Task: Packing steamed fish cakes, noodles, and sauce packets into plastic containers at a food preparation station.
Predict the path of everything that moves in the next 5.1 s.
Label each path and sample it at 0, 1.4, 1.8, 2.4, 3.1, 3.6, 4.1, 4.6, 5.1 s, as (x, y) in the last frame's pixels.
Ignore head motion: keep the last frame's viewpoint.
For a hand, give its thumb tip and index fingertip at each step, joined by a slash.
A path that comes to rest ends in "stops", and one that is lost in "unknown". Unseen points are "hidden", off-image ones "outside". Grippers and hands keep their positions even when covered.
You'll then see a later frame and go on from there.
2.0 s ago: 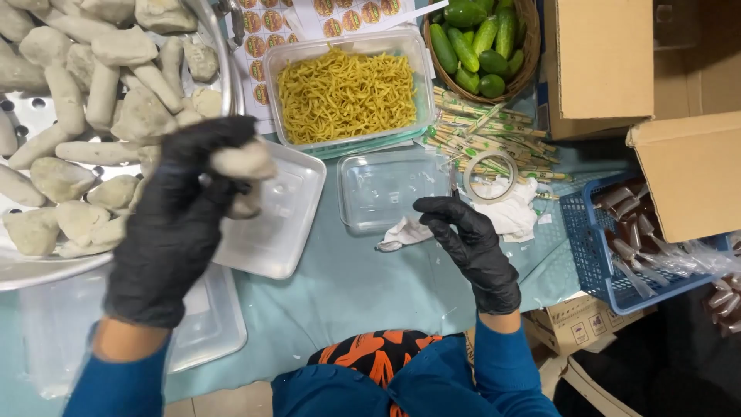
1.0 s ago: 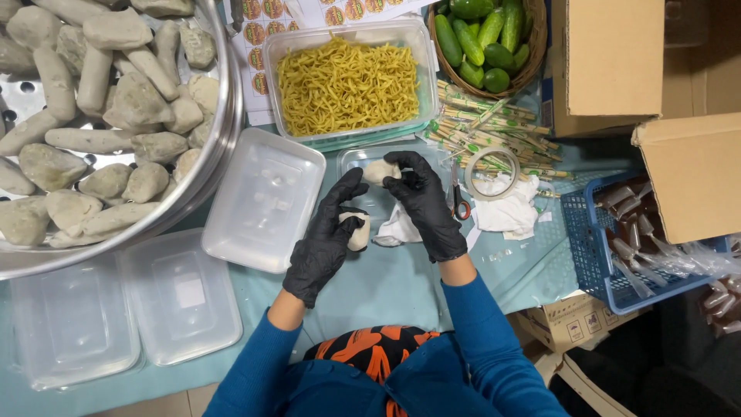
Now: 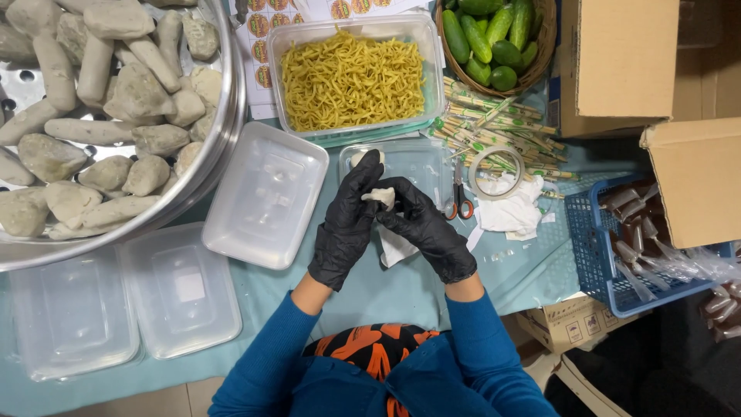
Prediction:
rounded fish cake: (380, 198) (359, 184) (363, 190) stops
long cylindrical fish cake: (28, 120) (28, 120) (28, 120) (75, 135) (140, 155) (394, 189) (405, 171) stops
left hand: (377, 188)/(366, 157) (368, 220)/(349, 180) (307, 198)/(303, 165) unknown
right hand: (376, 213)/(376, 181) (367, 190)/(374, 170) (389, 188)/(397, 169) (416, 191)/(423, 178) (429, 196)/(431, 179) (406, 200)/(408, 180) (405, 175)/(415, 157) (395, 173)/(404, 157) (403, 172)/(408, 158)

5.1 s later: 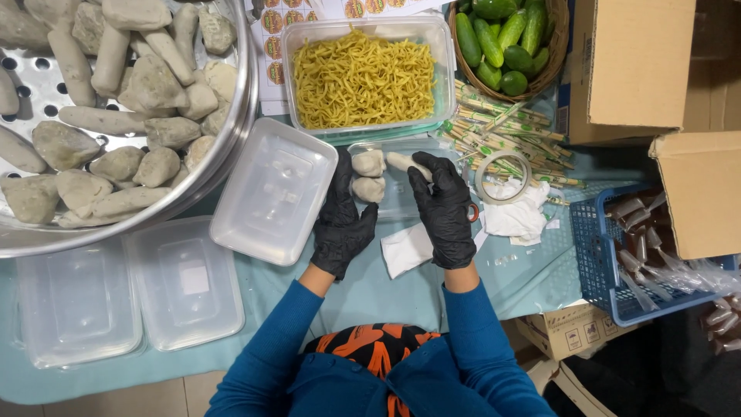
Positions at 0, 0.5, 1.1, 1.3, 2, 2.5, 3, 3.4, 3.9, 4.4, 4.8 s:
long cylindrical fish cake: (409, 166) (401, 203) (397, 200) (384, 204) (379, 199) (372, 201) (380, 201) stops
left hand: (385, 196)/(346, 155) (385, 184)/(353, 140) (393, 205)/(362, 146) (388, 198)/(365, 153) (349, 161)/(371, 157) (382, 186)/(353, 155) (394, 224)/(362, 174) (342, 198)/(301, 151) (130, 99)/(59, 45) (140, 109)/(102, 58) (145, 109)/(112, 57)
right hand: (411, 169)/(416, 155) (411, 197)/(420, 187) (404, 195)/(411, 185) (387, 202)/(393, 189) (389, 199)/(390, 189) (382, 208)/(384, 187) (392, 211)/(388, 191) (416, 198)/(412, 179) (417, 114)/(417, 92) (369, 91)/(352, 48) (477, 30)/(490, 7)

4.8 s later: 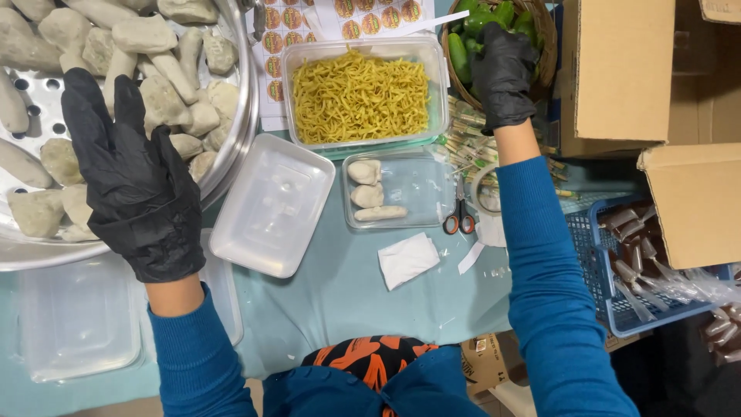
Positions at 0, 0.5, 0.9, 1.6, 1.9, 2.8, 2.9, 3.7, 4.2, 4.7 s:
small green cucumber: (476, 51) (431, 127) (398, 181) (384, 184) (388, 180) stops
bunch of yellow noodles: hidden hidden hidden hidden hidden (377, 68) (382, 59) (461, 141) (429, 178) (422, 179)
left hand: (148, 129)/(118, 82) (146, 130)/(115, 85) (143, 131)/(115, 88) (140, 134)/(114, 89) (147, 128)/(113, 86) (148, 130)/(118, 89) (147, 129)/(115, 88) (148, 131)/(115, 92) (410, 228)/(408, 200) (402, 209)/(402, 178)
right hand: (468, 50)/(480, 28) (483, 64)/(507, 28) (401, 180)/(403, 151) (387, 185)/(387, 165) (407, 148)/(406, 139) (377, 70)/(371, 61) (377, 65)/(379, 55) (481, 140)/(488, 122) (440, 174)/(439, 161) (434, 175)/(433, 163)

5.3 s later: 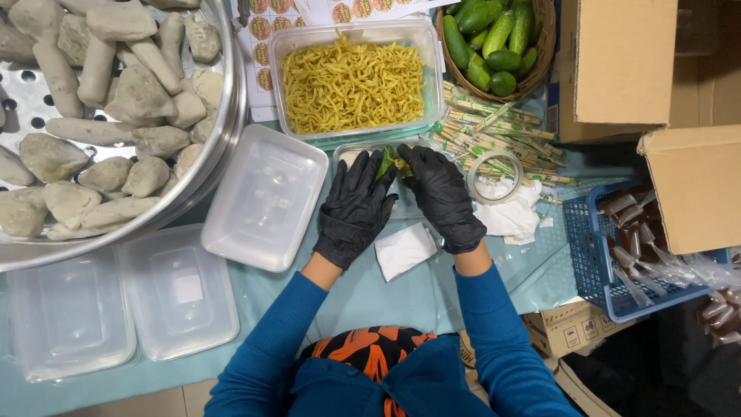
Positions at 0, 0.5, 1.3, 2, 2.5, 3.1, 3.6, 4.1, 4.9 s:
bunch of yellow noodles: hidden hidden hidden (398, 76) (447, 59) (429, 159) (404, 166) (413, 160) (408, 167)
left hand: (395, 195)/(396, 166) (395, 196)/(397, 167) (392, 202)/(387, 170) stops
right hand: (402, 174)/(404, 149) (404, 184)/(402, 161) (419, 104)/(418, 90) (402, 80)/(391, 74) (466, 41)/(464, 41) (443, 148)/(445, 143) (411, 169)/(405, 152) (414, 189)/(412, 167) (416, 177)/(419, 149)

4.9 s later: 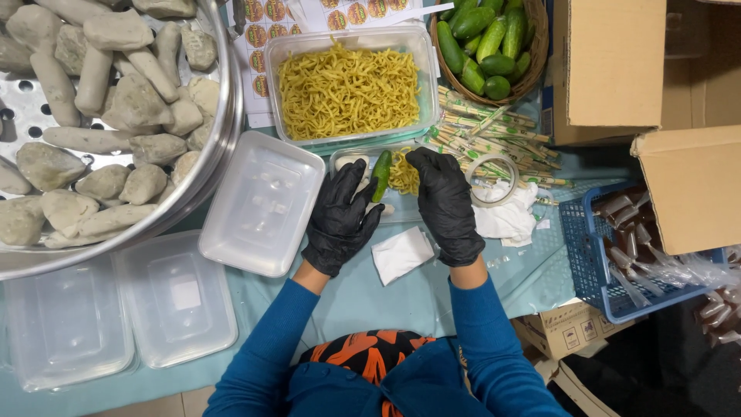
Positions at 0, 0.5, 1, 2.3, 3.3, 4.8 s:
left hand: (381, 203)/(379, 176) (380, 204)/(379, 177) (381, 204)/(378, 178) (399, 193)/(400, 163) (374, 214)/(376, 185) (373, 212)/(372, 184)
right hand: (413, 179)/(416, 151) (415, 187)/(409, 158) (430, 193)/(417, 168) (421, 181)/(420, 162) (608, 232)/(616, 208) (606, 201)/(602, 197)

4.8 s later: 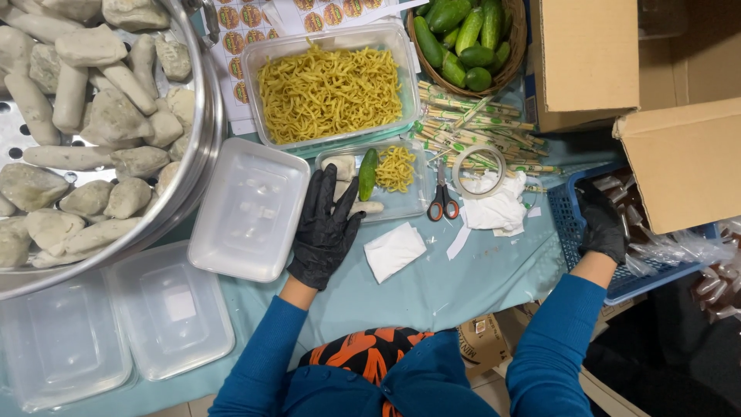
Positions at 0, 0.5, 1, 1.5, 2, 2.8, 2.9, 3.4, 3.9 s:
brown sauce packet: hidden hidden (612, 180) (465, 185) (400, 222) (387, 218) (388, 217) (389, 209) (393, 221)
left hand: (358, 211)/(354, 183) (357, 212)/(355, 184) (357, 210)/(355, 184) (389, 228)/(371, 185) (419, 242)/(404, 202) (382, 210)/(398, 194) (382, 212)/(399, 195) (391, 231)/(381, 183) (400, 238)/(394, 205)
right hand: (592, 185)/(589, 181) (584, 197)/(591, 203) (595, 192)/(608, 181) (490, 222)/(509, 185) (421, 254)/(425, 213) (419, 227)/(393, 214) (420, 226)/(391, 213) (411, 231)/(406, 211) (406, 218)/(408, 195)

